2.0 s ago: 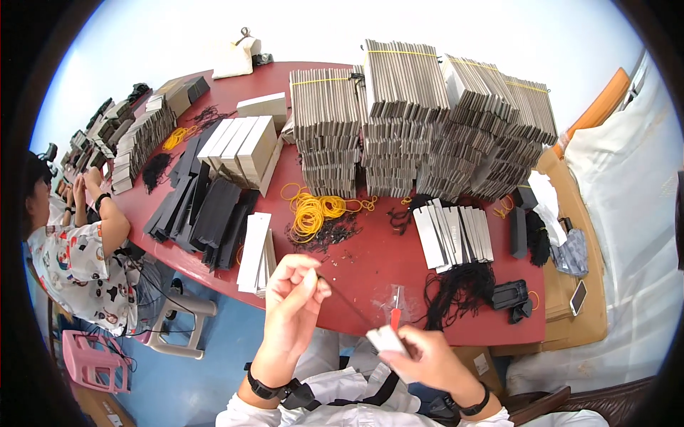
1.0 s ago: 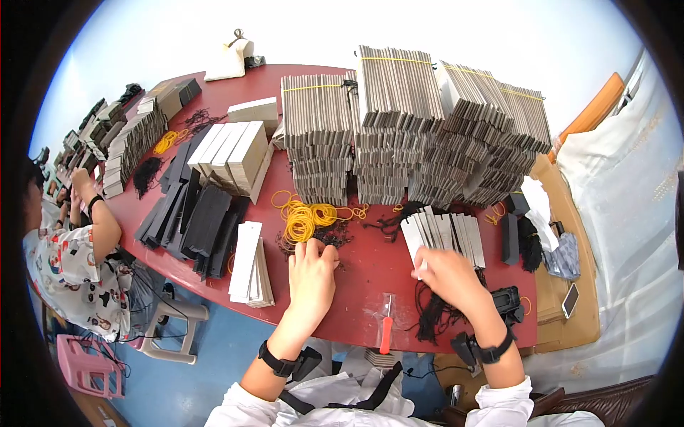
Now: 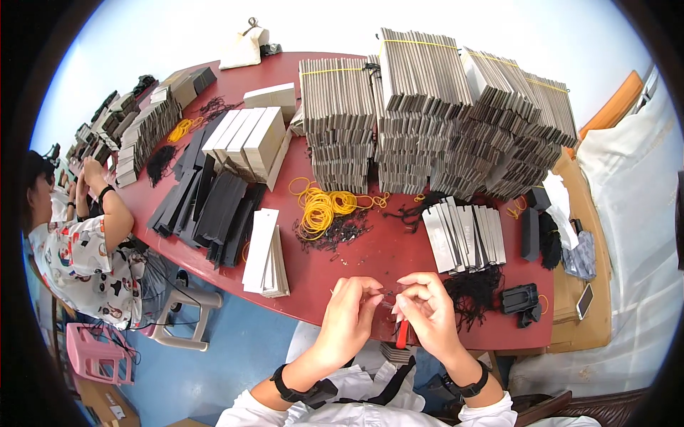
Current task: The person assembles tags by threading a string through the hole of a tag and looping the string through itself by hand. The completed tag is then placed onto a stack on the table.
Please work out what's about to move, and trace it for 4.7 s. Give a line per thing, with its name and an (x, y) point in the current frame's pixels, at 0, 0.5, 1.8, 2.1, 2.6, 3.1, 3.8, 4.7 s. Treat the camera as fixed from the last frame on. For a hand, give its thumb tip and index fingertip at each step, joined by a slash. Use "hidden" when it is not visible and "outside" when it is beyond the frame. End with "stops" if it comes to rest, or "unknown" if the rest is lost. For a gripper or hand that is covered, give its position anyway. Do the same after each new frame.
black string: (391, 296) (388, 298) (393, 286) (405, 316) (421, 309) (410, 324) (412, 343) (403, 357)
left hand: (377, 299)/(375, 288) (378, 302)/(375, 288) (336, 288)/(331, 289) (391, 328)/(391, 326) (407, 329)/(411, 322) (400, 331)/(401, 326) (397, 338)/(400, 333) (400, 362)/(407, 356)
right hand: (400, 301)/(402, 283) (395, 302)/(397, 287) (457, 279)/(449, 274) (433, 282)/(448, 283) (417, 315)/(434, 313) (411, 327)/(418, 323) (421, 352)/(420, 348) (413, 359)/(408, 350)

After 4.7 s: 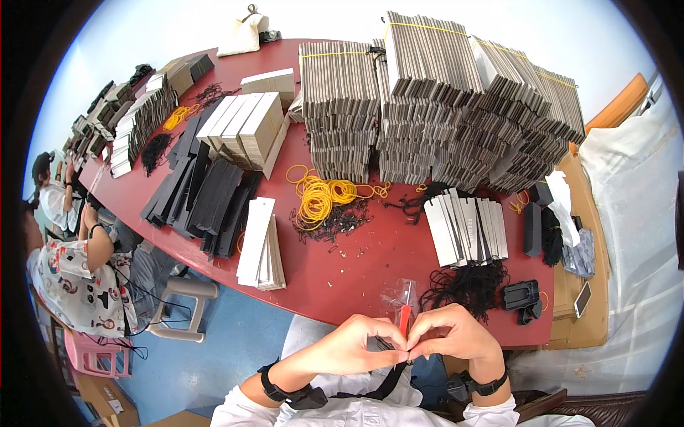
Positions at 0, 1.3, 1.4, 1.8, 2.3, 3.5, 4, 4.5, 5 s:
black string: (404, 353) (410, 330) (410, 329) (412, 323) (406, 317) (401, 338) (401, 343) (396, 334) (399, 325)
left hand: (401, 359)/(408, 353) (408, 333)/(407, 330) (407, 330)/(405, 328) (403, 326)/(398, 329) (394, 323)/(401, 316) (406, 345)/(409, 343) (402, 347)/(403, 347) (401, 342)/(403, 339) (400, 330)/(400, 322)
right hand: (414, 356)/(409, 347) (414, 330)/(415, 325) (414, 329)/(416, 325) (418, 321)/(420, 316) (413, 320)/(416, 315) (415, 335)/(415, 333) (409, 342)/(414, 335) (413, 341)/(414, 332) (412, 329)/(418, 322)

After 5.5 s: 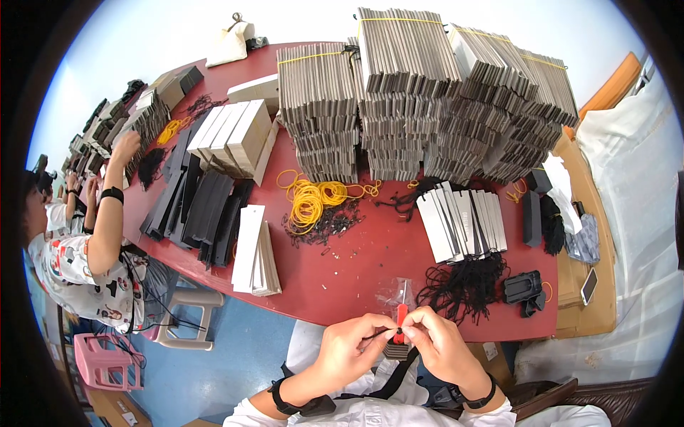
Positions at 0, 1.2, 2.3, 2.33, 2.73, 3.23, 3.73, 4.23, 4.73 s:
left hand: (389, 330)/(391, 323) (395, 336)/(398, 333) (394, 338)/(398, 335) (395, 338)/(399, 335) (394, 342)/(399, 336) (398, 342)/(401, 336) (396, 341)/(402, 335) (387, 337)/(388, 325) (379, 341)/(387, 334)
right hand: (406, 330)/(409, 326) (418, 343)/(408, 329) (414, 342)/(407, 331) (415, 341)/(408, 331) (416, 345)/(408, 329) (415, 340)/(413, 334) (398, 347)/(397, 324) (402, 352)/(404, 341) (407, 350)/(403, 339)

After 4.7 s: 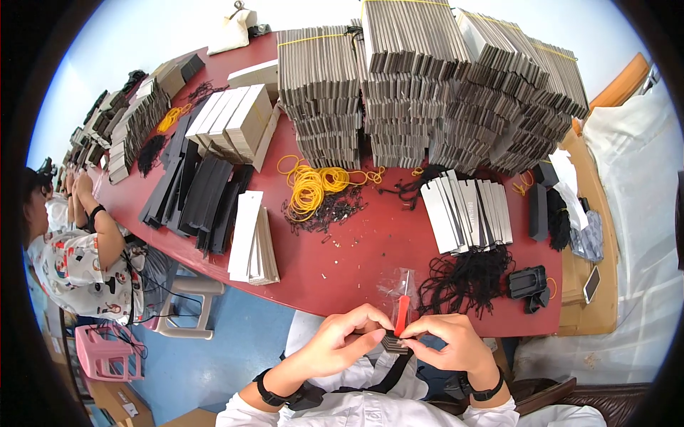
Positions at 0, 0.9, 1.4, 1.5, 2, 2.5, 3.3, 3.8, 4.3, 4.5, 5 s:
black string: (393, 335) (385, 331) (390, 354) (392, 356) (408, 355) (398, 354) (397, 352) (396, 359) (398, 359) (400, 362) (399, 378)
left hand: (380, 334)/(388, 327) (349, 312)/(357, 312) (358, 334)/(360, 326) (363, 341)/(367, 331) (379, 363)/(386, 357) (373, 357)/(388, 352) (377, 356)/(388, 350) (377, 364)/(380, 363) (383, 363)/(385, 357) (383, 364)/(384, 359) (379, 378)/(382, 375)
right hand: (408, 344)/(405, 333) (422, 337)/(427, 331) (424, 361)/(424, 356) (429, 363)/(429, 356) (435, 358)/(435, 353) (412, 362)/(410, 357) (410, 359)/(408, 354) (412, 357)/(409, 353) (410, 363)/(407, 358) (418, 366)/(414, 360) (418, 384)/(415, 377)

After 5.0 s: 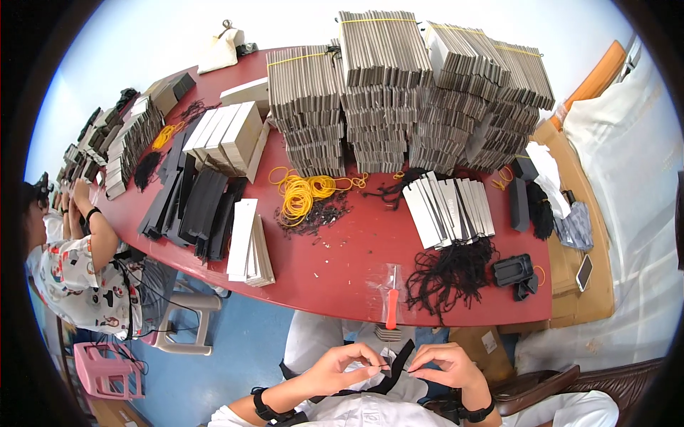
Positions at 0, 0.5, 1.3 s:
right hand: (414, 375)/(411, 368) (396, 366)/(399, 359) (368, 381)/(365, 357)

